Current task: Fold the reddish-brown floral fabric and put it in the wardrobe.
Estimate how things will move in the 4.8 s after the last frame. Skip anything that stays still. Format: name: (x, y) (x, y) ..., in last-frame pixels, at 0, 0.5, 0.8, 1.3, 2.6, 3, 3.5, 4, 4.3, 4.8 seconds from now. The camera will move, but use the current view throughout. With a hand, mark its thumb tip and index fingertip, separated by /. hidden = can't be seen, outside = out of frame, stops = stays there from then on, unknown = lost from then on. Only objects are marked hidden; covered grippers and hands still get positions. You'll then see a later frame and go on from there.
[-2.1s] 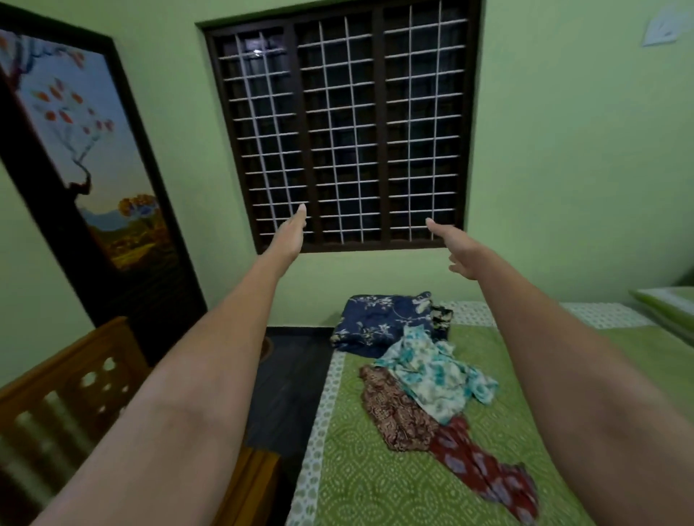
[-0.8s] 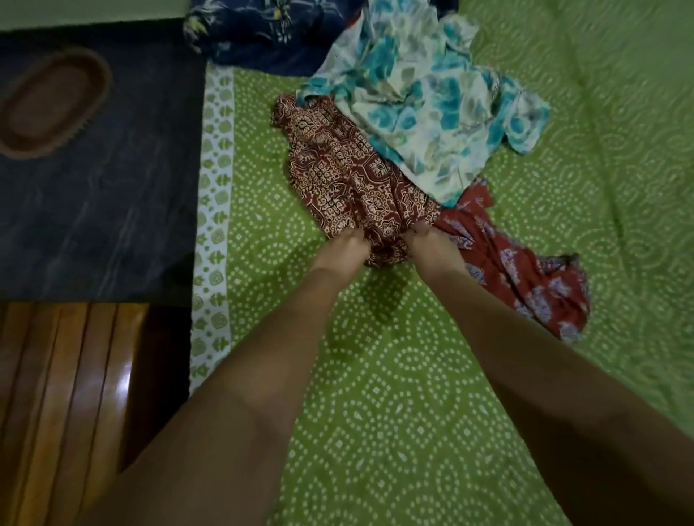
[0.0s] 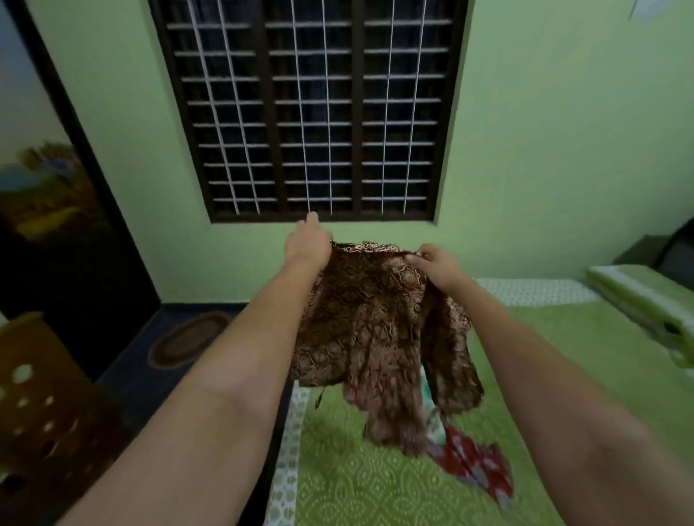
reddish-brown patterned fabric: (382, 331) (363, 370) (378, 371) (399, 387) (377, 334) (376, 353) (364, 400) (365, 374) (376, 376) (380, 364)
left hand: (322, 245)/(324, 245) (311, 269)/(302, 273) (359, 239)/(383, 252) (385, 294)/(355, 299) (363, 268)/(379, 275) (374, 279)/(385, 283) (300, 299)/(323, 323) (291, 297)/(296, 321) (274, 306)/(278, 323) (273, 300)/(267, 307)
right hand: (401, 258)/(415, 266) (383, 257)/(373, 276) (363, 311)/(364, 314) (454, 354)/(465, 338) (421, 316)/(385, 335) (403, 354)/(383, 381) (455, 339)/(431, 349) (449, 341)/(434, 349) (466, 337)/(450, 350) (488, 314)/(485, 337)

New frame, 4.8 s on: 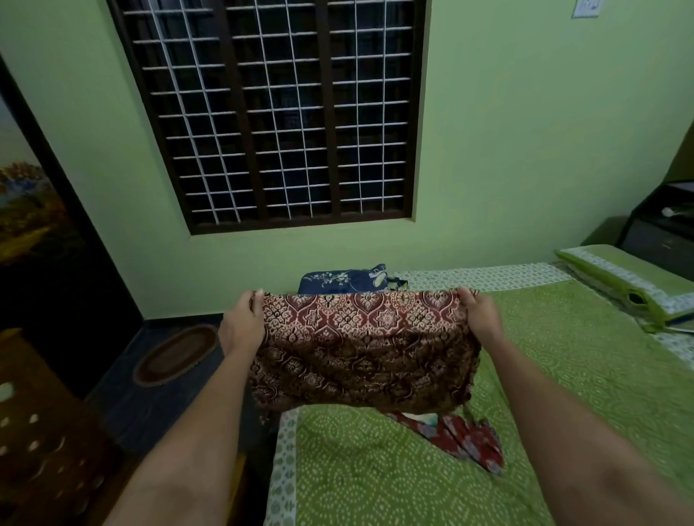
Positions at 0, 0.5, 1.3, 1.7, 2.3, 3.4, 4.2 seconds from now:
reddish-brown patterned fabric: (365, 349) (373, 406) (367, 372) (366, 265) (418, 284) (376, 357) outside
left hand: (258, 293)/(252, 302) (278, 339)/(277, 346) (270, 313)/(267, 319) (198, 203)/(208, 200) (406, 164)/(410, 146) (325, 307)/(324, 310) outside
right hand: (461, 291)/(460, 312) (453, 324)/(451, 341) (459, 315)/(465, 323) (544, 198)/(539, 196) (407, 153)/(406, 153) (420, 315)/(418, 310) outside

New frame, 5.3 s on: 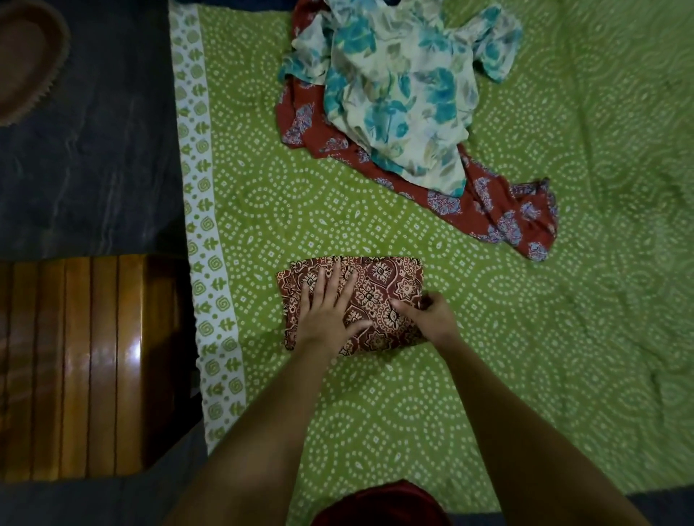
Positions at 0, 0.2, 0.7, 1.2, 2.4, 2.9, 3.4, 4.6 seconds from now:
reddish-brown patterned fabric: (358, 305) (363, 310) (490, 254) hidden hidden hidden hidden hidden
left hand: (369, 314)/(350, 269) (361, 292)/(339, 255) (348, 406)/(358, 420) unknown
right hand: (388, 303)/(402, 297) (389, 313)/(394, 301) (597, 306)/(530, 273) unknown

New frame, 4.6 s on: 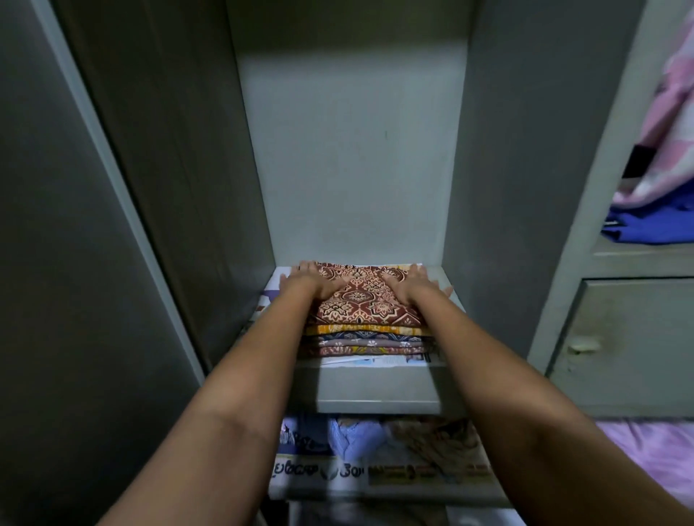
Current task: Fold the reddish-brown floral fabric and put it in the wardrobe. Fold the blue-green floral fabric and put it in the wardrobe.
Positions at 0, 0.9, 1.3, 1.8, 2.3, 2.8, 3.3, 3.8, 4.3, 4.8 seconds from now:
left hand: (347, 278)/(308, 267) (425, 387)/(392, 372) outside/(678, 457) unknown
right hand: (384, 275)/(418, 268) (575, 396)/(550, 387) outside unknown

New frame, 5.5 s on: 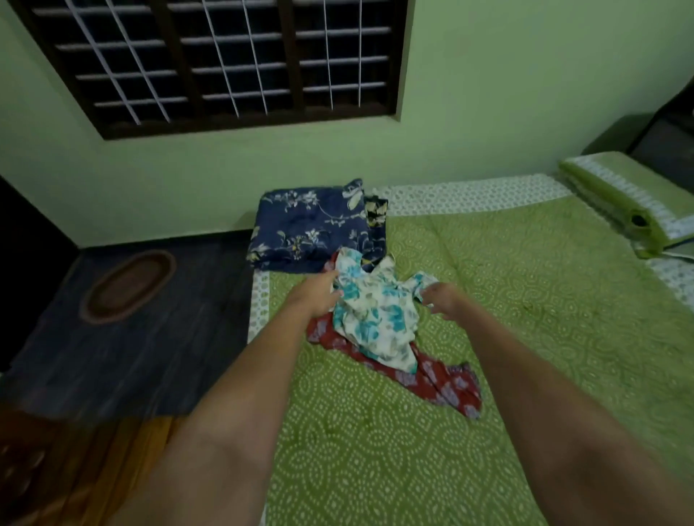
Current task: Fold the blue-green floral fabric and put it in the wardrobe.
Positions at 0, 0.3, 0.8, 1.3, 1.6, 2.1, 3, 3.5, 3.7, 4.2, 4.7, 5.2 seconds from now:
blue-green floral top: (376, 309) (376, 309) (370, 307) (362, 345) (362, 357) (343, 311) (349, 416) (361, 336) (382, 332) (347, 410) (355, 396) (346, 410)
left hand: (341, 283)/(334, 267) (357, 337)/(351, 318) (346, 328)/(342, 322) (336, 387)/(332, 386) (363, 317)/(364, 315) (341, 380)/(329, 326) (360, 264)/(303, 236) (329, 341)/(300, 327) (299, 291)/(305, 304) (358, 213)/(366, 185) (324, 365)/(347, 405) (221, 320)/(219, 307)
right hand: (424, 293)/(425, 295) (407, 343)/(415, 340) (389, 341)/(393, 339) (383, 385)/(382, 390) (356, 323)/(363, 295) (389, 136)/(389, 134) (406, 224)/(409, 252) (435, 203)/(422, 200) (495, 234)/(501, 227) (354, 291)/(355, 309) (347, 254)/(336, 267) (421, 336)/(419, 349)

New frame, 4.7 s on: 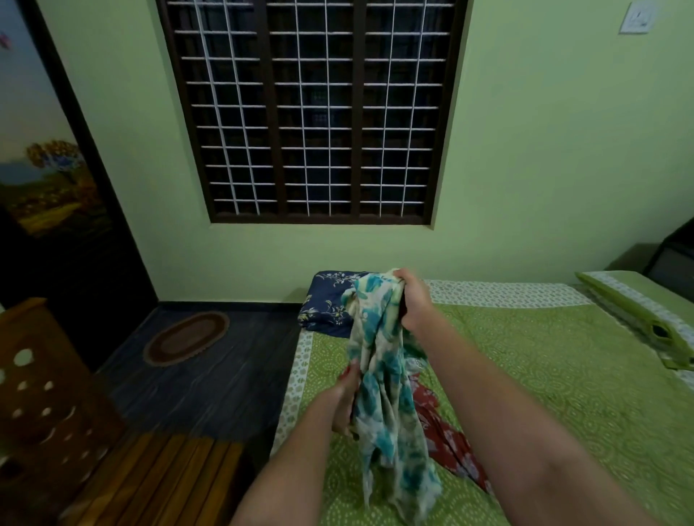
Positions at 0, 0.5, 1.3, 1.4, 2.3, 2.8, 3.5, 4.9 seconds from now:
blue-green floral top: (385, 385) (376, 403) (381, 329) (376, 339) (384, 404) (384, 372) (411, 290) (405, 306)
left hand: (366, 359)/(377, 402) (305, 314)/(305, 307) (301, 224)/(301, 234) (310, 249)/(300, 263) (303, 301)/(300, 305) (290, 255)/(283, 266) (289, 134)/(301, 137) (382, 208)/(380, 205)
right hand: (391, 275)/(384, 282) (436, 353)/(435, 366) (488, 235)/(473, 247) (476, 251)/(467, 269) (484, 312)/(487, 308) (500, 267)/(515, 278) (622, 147)/(603, 145) (491, 244)/(519, 251)

